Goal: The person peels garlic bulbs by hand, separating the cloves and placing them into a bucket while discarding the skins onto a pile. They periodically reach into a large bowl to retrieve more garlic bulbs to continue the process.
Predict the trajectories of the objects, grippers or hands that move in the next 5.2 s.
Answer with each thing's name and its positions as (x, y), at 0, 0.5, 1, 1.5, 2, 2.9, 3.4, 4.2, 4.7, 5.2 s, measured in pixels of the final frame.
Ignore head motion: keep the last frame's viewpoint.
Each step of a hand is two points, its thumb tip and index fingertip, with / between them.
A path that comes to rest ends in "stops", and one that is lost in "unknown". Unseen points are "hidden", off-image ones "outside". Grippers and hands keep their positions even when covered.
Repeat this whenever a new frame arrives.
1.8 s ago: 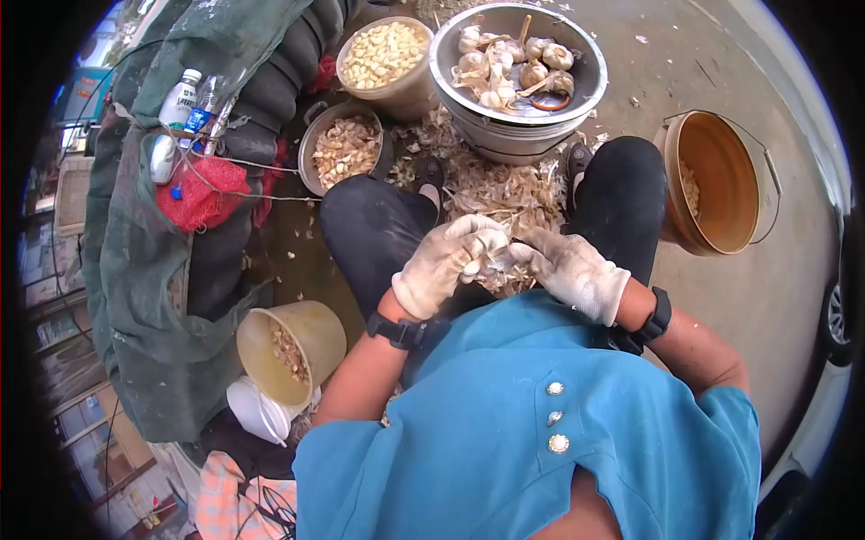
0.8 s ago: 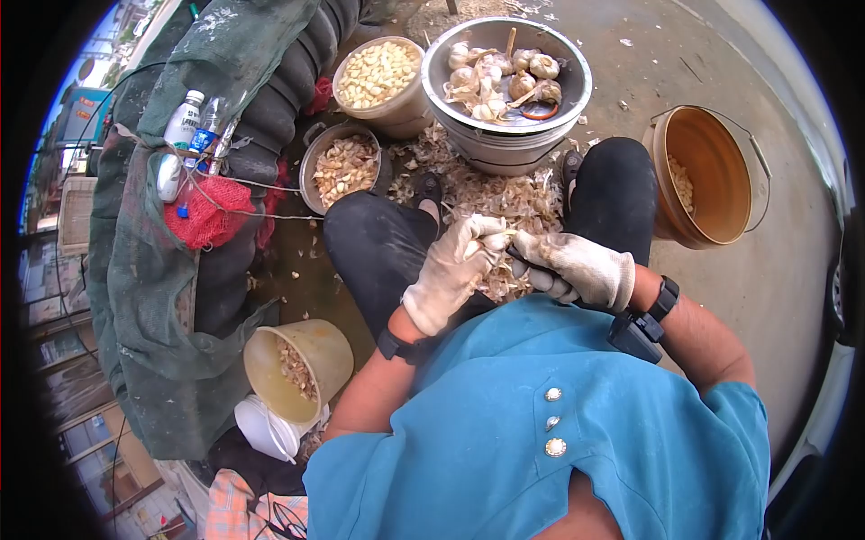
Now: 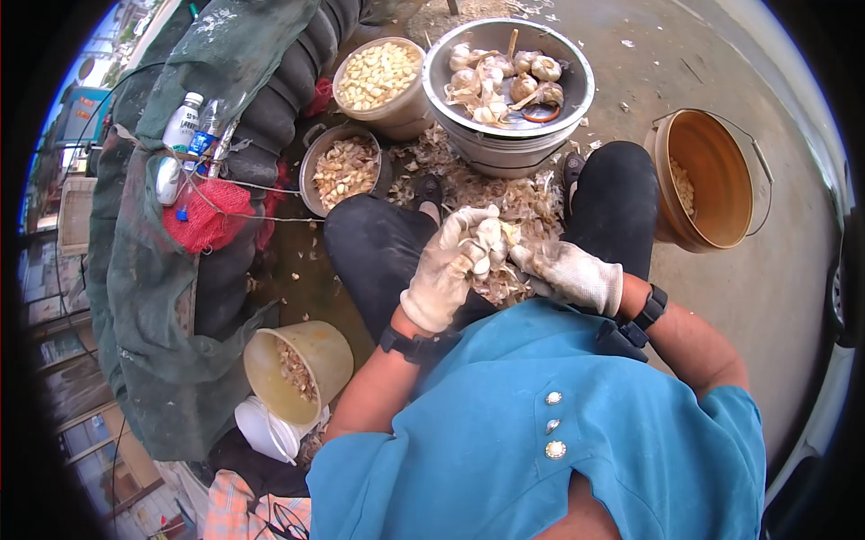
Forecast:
partly peeled garlic bulb: (488, 243) (482, 250) (483, 263) (471, 275) (468, 278) (467, 274) (470, 259) (479, 264) stops
left hand: (482, 248)/(495, 224) (480, 249)/(494, 231) (484, 263)/(498, 249) (478, 283)/(488, 257) (460, 279)/(481, 260) (457, 275)/(483, 255) (472, 264)/(482, 239) (485, 274)/(486, 257) (481, 284)/(484, 280) (478, 271)/(483, 251)
right hand: (517, 258)/(513, 271) (517, 247)/(511, 244) (526, 263)/(535, 267) (510, 279)/(508, 283) (507, 289)/(500, 282) (515, 281)/(485, 264) (502, 265)/(503, 273) (507, 275)/(514, 273) (507, 265)/(503, 257) (506, 268)/(507, 264)

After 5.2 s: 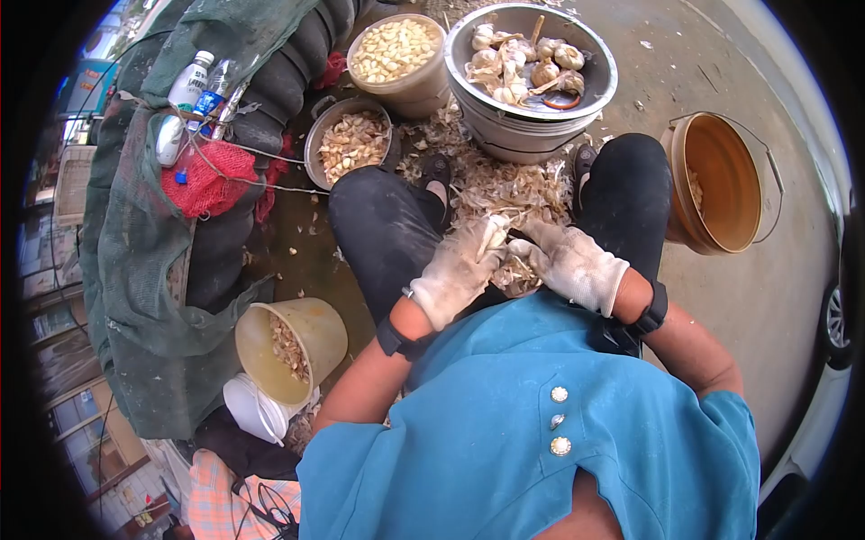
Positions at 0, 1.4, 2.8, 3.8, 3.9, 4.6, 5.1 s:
small dark peeling knife: (516, 235) hidden (512, 223) (516, 212) (516, 212) (523, 207) (524, 203)
left hand: (494, 250)/(501, 229) (497, 244)/(511, 225) (507, 242)/(514, 228) (506, 244)/(509, 220) (500, 231)/(507, 214) (498, 243)/(509, 200) (506, 244)/(519, 240)
right hand: (526, 247)/(526, 245) (525, 244)/(522, 244) (519, 235)/(509, 228) (499, 224)/(507, 219) (502, 220)/(506, 217) (507, 220)/(515, 209) (509, 212)/(509, 229)

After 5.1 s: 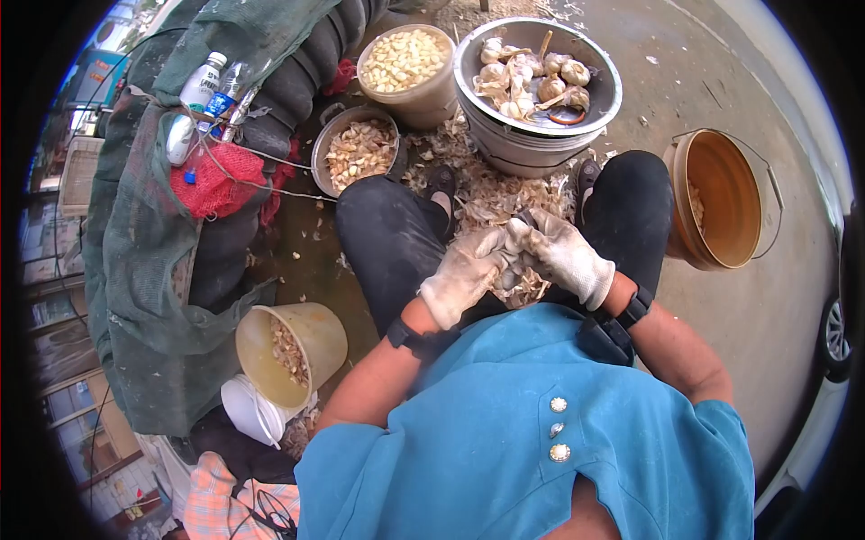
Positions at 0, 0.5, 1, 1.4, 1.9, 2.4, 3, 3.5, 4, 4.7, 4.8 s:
partly peeled garlic bulb: (506, 246) (498, 247) (482, 252) (493, 243) (498, 219) (520, 214) (505, 222) (502, 241) (492, 217) (486, 227) (486, 228)
small dark peeling knife: (527, 219) (525, 229) hidden hidden hidden (572, 210) hidden hidden (526, 221) (511, 222) (512, 225)
peeled garlic clove: hidden hidden (533, 229) (531, 230) (661, 169) hidden hidden hidden hidden hidden hidden
left hand: (509, 258)/(521, 254) (512, 247)/(517, 252) (477, 237)/(491, 237) (494, 231)/(509, 230) (483, 203)/(503, 199) (513, 216)/(525, 201) (497, 226)/(515, 203) (500, 250)/(517, 231) (491, 221)/(506, 210) (489, 230)/(501, 218) (492, 232)/(505, 216)
right hand: (513, 227)/(512, 244) (513, 240)/(521, 232) (541, 203)/(532, 231) (549, 210)/(529, 238) (684, 184)/(654, 160) (551, 227)/(558, 203) (546, 222)/(525, 226) (528, 222)/(514, 235) (509, 230)/(512, 223) (518, 233)/(516, 227) (518, 236)/(518, 234)

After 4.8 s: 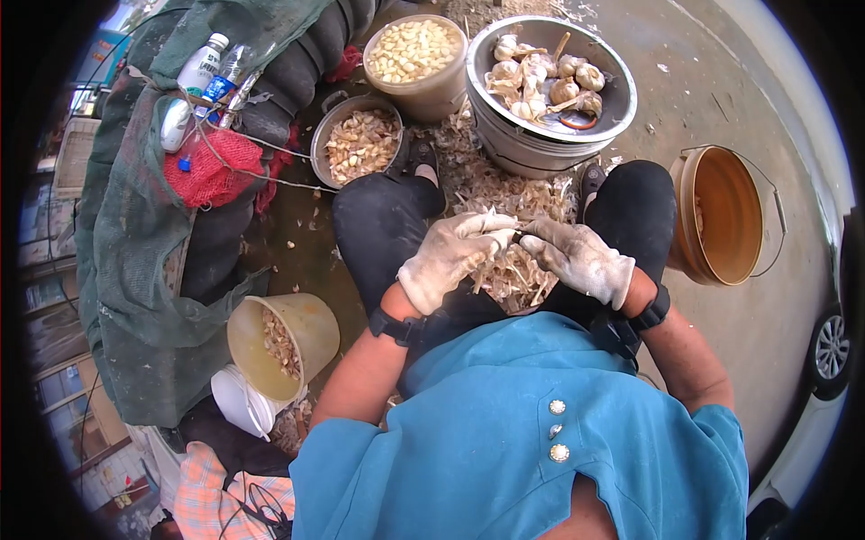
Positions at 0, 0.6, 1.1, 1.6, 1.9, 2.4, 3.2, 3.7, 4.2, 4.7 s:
partly peeled garlic bulb: (496, 236) (492, 252) (492, 238) (497, 231) (488, 227) (489, 225) (505, 249) (509, 264) (502, 265) (513, 253)
left hand: (504, 243)/(517, 225) (490, 248)/(514, 244) (502, 247)/(511, 225) (499, 228)/(517, 223) (487, 207)/(507, 214) (497, 228)/(502, 203) (521, 258)/(516, 258) (517, 266)/(525, 266) (499, 268)/(518, 266) (523, 255)/(537, 251)
right hand: (528, 247)/(527, 242) (524, 260)/(518, 272) (521, 230)/(510, 256) (515, 232)/(505, 232) (514, 243)/(511, 254) (523, 246)/(524, 260) (518, 229)/(517, 230) (534, 240)/(532, 254) (544, 222)/(534, 240) (551, 218)/(539, 229)

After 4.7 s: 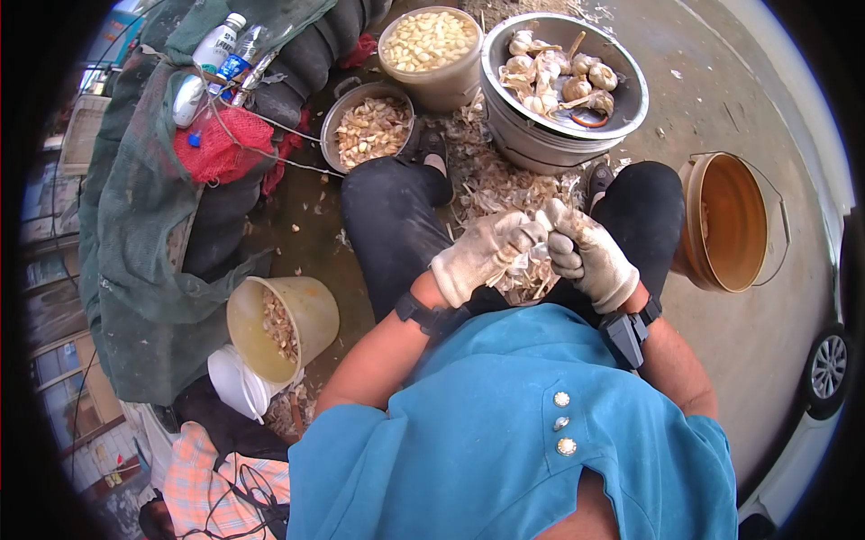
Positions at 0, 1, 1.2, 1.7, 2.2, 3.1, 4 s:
partly peeled garlic bulb: (519, 240) (519, 214) (522, 215) (518, 224) (523, 228) (478, 202) (512, 223)
small dark peeling knife: hidden hidden (604, 203) (543, 220) (547, 220) hidden (544, 216)
peeled garlic clove: (542, 219) (721, 194) hidden hidden hidden hidden hidden
left hand: (530, 242)/(543, 240) (506, 209)/(523, 199) (508, 207)/(526, 199) (520, 226)/(528, 222) (523, 225)/(540, 220) (481, 200)/(486, 187) (510, 210)/(521, 213)
right hand: (559, 208)/(547, 218) (710, 194)/(690, 186) (587, 210)/(582, 214) (524, 243)/(535, 210) (533, 234)/(533, 221) (571, 193)/(548, 206) (529, 232)/(537, 225)

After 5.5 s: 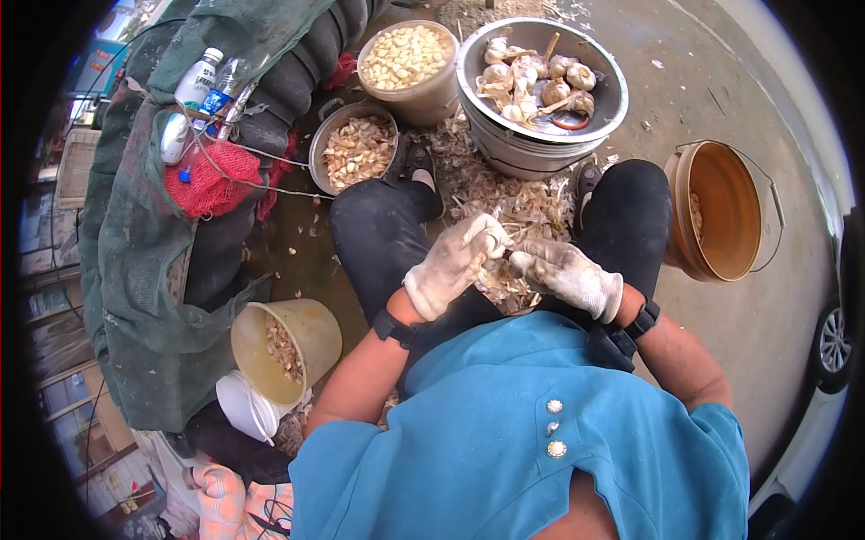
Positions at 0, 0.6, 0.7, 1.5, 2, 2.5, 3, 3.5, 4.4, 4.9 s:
partly peeled garlic bulb: (495, 247) (498, 238) (499, 233) (482, 239) (485, 230) (501, 246) (501, 240) (504, 245) (499, 247) (494, 248)
left hand: (491, 231)/(505, 247) (489, 225)/(510, 228) (493, 227)/(511, 231) (471, 212)/(497, 210) (494, 242)/(495, 227) (498, 256)/(503, 238) (500, 235)/(506, 210) (499, 232)/(521, 224) (487, 245)/(518, 230) (488, 238)/(513, 222)
right hand: (517, 264)/(510, 263) (520, 242)/(502, 248) (522, 240)/(504, 248) (525, 243)/(514, 245) (525, 239)/(526, 235) (519, 251)/(522, 249) (514, 272)/(515, 277) (535, 247)/(523, 257) (525, 244)/(508, 246) (517, 258)/(507, 251)

